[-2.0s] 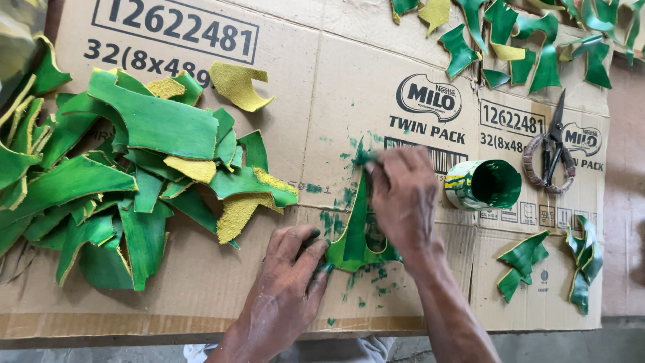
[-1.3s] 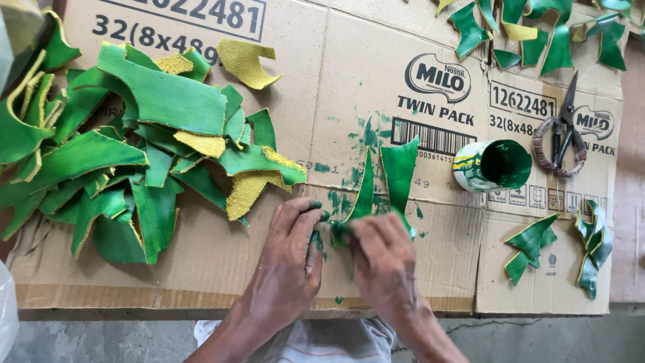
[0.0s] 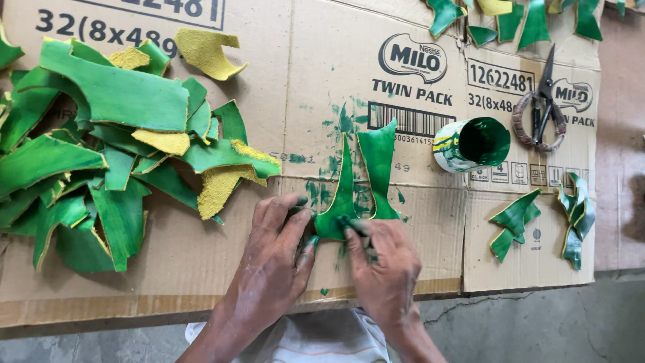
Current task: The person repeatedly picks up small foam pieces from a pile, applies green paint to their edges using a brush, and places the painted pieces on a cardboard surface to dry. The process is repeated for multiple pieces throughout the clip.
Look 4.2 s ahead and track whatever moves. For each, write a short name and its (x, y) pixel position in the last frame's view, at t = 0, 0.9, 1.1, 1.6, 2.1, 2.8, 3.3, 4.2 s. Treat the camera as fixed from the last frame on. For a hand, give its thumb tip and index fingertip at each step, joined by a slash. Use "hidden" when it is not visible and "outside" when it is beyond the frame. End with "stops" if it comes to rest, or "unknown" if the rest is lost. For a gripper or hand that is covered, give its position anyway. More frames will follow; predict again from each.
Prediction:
green-stained cloth dauber: (352, 225) (464, 219) (406, 238) (347, 197) (353, 205) (399, 68) (389, 224) (444, 156)
U-shaped green foam piece: (345, 210) (357, 220) (353, 221) (334, 214) (330, 215) (333, 208) (361, 208) (355, 195)
left hand: (309, 249)/(308, 208) (311, 252)/(310, 211) (310, 248)/(309, 208) (307, 249)/(303, 208) (298, 242)/(300, 203) (304, 244)/(306, 192) (333, 248)/(342, 188) (319, 223)/(334, 202)
right hand: (352, 234)/(359, 224) (456, 223)/(466, 222) (409, 243)/(415, 234) (351, 198)/(348, 189) (349, 208)/(353, 200) (404, 65)/(415, 72) (386, 231)/(393, 221) (448, 154)/(460, 151)

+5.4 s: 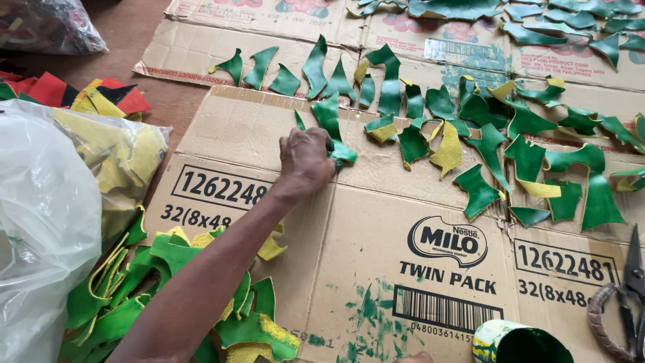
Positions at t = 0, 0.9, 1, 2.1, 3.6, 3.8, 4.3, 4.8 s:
green-stained cloth dauber: hidden hidden hidden outside outside outside outside (543, 360)
U-shaped green foam piece: (336, 144) (352, 145) (346, 149) (315, 178) stops
long green foam piece with curled yellow tip: (257, 334) (257, 334) (257, 334) (257, 334) outside outside outside outside
left hand: (336, 164)/(329, 150) (350, 165)/(345, 150) (337, 168)/(339, 151) (254, 301)/(274, 274) outside/(340, 335) outside outside outside
right hand: (380, 350)/(384, 343) (378, 346)/(382, 340) (378, 348)/(382, 342) outside outside outside outside outside

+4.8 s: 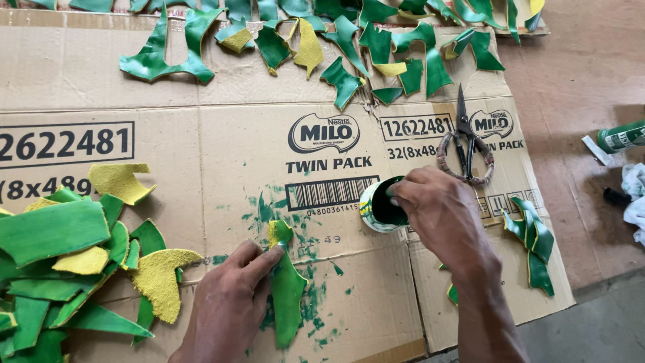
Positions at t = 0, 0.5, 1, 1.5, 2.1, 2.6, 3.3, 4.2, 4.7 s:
green-stained cloth dauber: (393, 191) (349, 256) (281, 283) (285, 215) (288, 258) (289, 269) (304, 281) (306, 255) (306, 257)
long green foam piece with curled yellow tip: (286, 284) (282, 278) (277, 273) (294, 272) (297, 275) (297, 283) (290, 274) (296, 273) (296, 278)
left hand: (272, 275)/(280, 247) (266, 265)/(274, 237) (254, 248)/(262, 224) (259, 232)/(261, 210) (263, 230)/(263, 212) (265, 233)/(265, 217) (271, 230)/(274, 210) (273, 230)/(274, 214) (275, 234)/(274, 219)
right hand: (394, 196)/(391, 194) (353, 263)/(358, 251) (290, 288)/(287, 276) (288, 221)/(287, 212) (295, 263)/(286, 253) (295, 271)/(289, 265) (310, 284)/(308, 276) (317, 262)/(315, 252) (317, 265)/(314, 252)

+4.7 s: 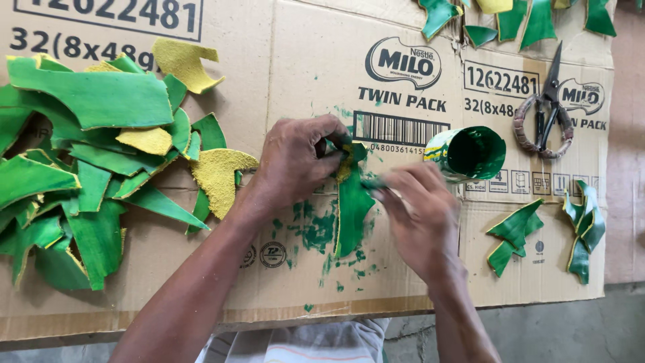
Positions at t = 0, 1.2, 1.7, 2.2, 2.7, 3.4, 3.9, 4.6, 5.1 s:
green-stained cloth dauber: (371, 184) (364, 203) (348, 168) (365, 258) (354, 318) (393, 247) (350, 187) (287, 129) (296, 140)
long green foam piece with curled yellow tip: (352, 204) (347, 204) (346, 207) (346, 200) (348, 195) (334, 116) outside outside outside
left hand: (340, 153)/(344, 137) (336, 151)/(341, 137) (336, 152)/(341, 136) (335, 151)/(341, 138) (333, 148)/(344, 130) (345, 188)/(326, 94) (291, 77)/outside outside outside
right hand: (379, 194)/(382, 181) (368, 207)/(363, 200) (351, 175)/(352, 162) (364, 266)/(366, 256) (363, 314)/(358, 302) (397, 249)/(405, 236) (352, 197)/(361, 180) (295, 134)/(296, 118) (305, 150)/(307, 127)

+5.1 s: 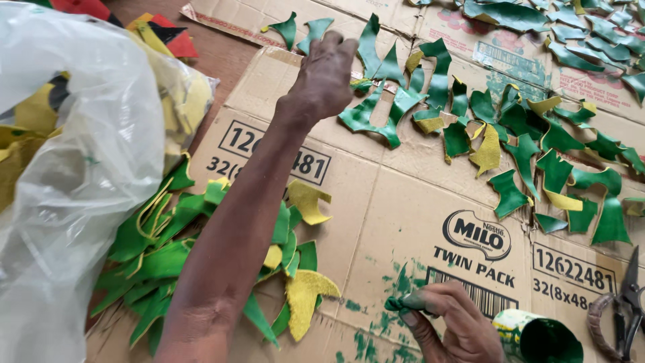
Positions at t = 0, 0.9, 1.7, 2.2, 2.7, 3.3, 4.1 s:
green-stained cloth dauber: (400, 304) outside outside (407, 348) (398, 323) outside outside
long green foam piece with curled yellow tip: (359, 87) (330, 124) stops
small L-shaped green foam piece with yellow back: (305, 295) (364, 300) (402, 344) (400, 347) (397, 344) (406, 348) (406, 347)
left hand: (332, 87)/(354, 49) (345, 309)/(351, 310) outside outside outside outside/(383, 341) outside/(387, 343)
right hand: (406, 313)/(412, 296) outside outside (406, 353)/(407, 343) (401, 334)/(402, 324) outside outside

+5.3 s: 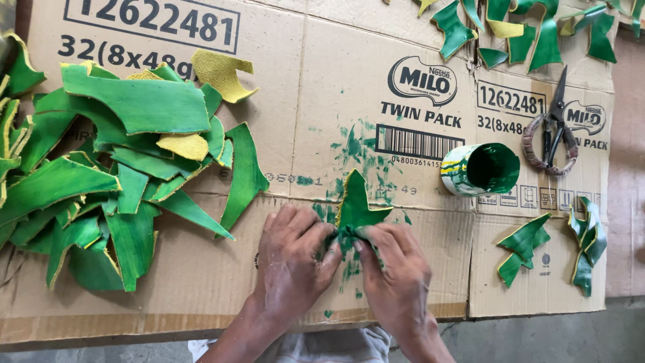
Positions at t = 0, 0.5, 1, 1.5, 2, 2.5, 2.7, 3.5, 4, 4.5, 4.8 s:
green-stained cloth dauber: (350, 235) (377, 208) (391, 172) (411, 171) (426, 193) (406, 234) (402, 235) (401, 210) (369, 148) (293, 27) (291, 17)
small L-shaped green foam piece with yellow back: (356, 207) (351, 207) (350, 206) (351, 207) (354, 205) (368, 198) (374, 202) hidden hidden outside outside
left hand: (337, 249)/(331, 235) (328, 245)/(315, 216) (330, 246)/(330, 203) (331, 248)/(328, 208) (335, 250)/(321, 188) (333, 207)/(374, 157) (344, 220)/(365, 191) (339, 204)/(350, 174) (318, 171)/(337, 116) outside outside
right hand: (359, 243)/(362, 230) (375, 210)/(382, 206) (391, 184)/(399, 180) (405, 178)/(412, 175) (426, 200)/(436, 198) (402, 239)/(414, 232) (398, 240)/(412, 232) (397, 215)/(415, 204) (366, 151)/(379, 138) (293, 33)/(302, 21) (288, 23)/(298, 14)

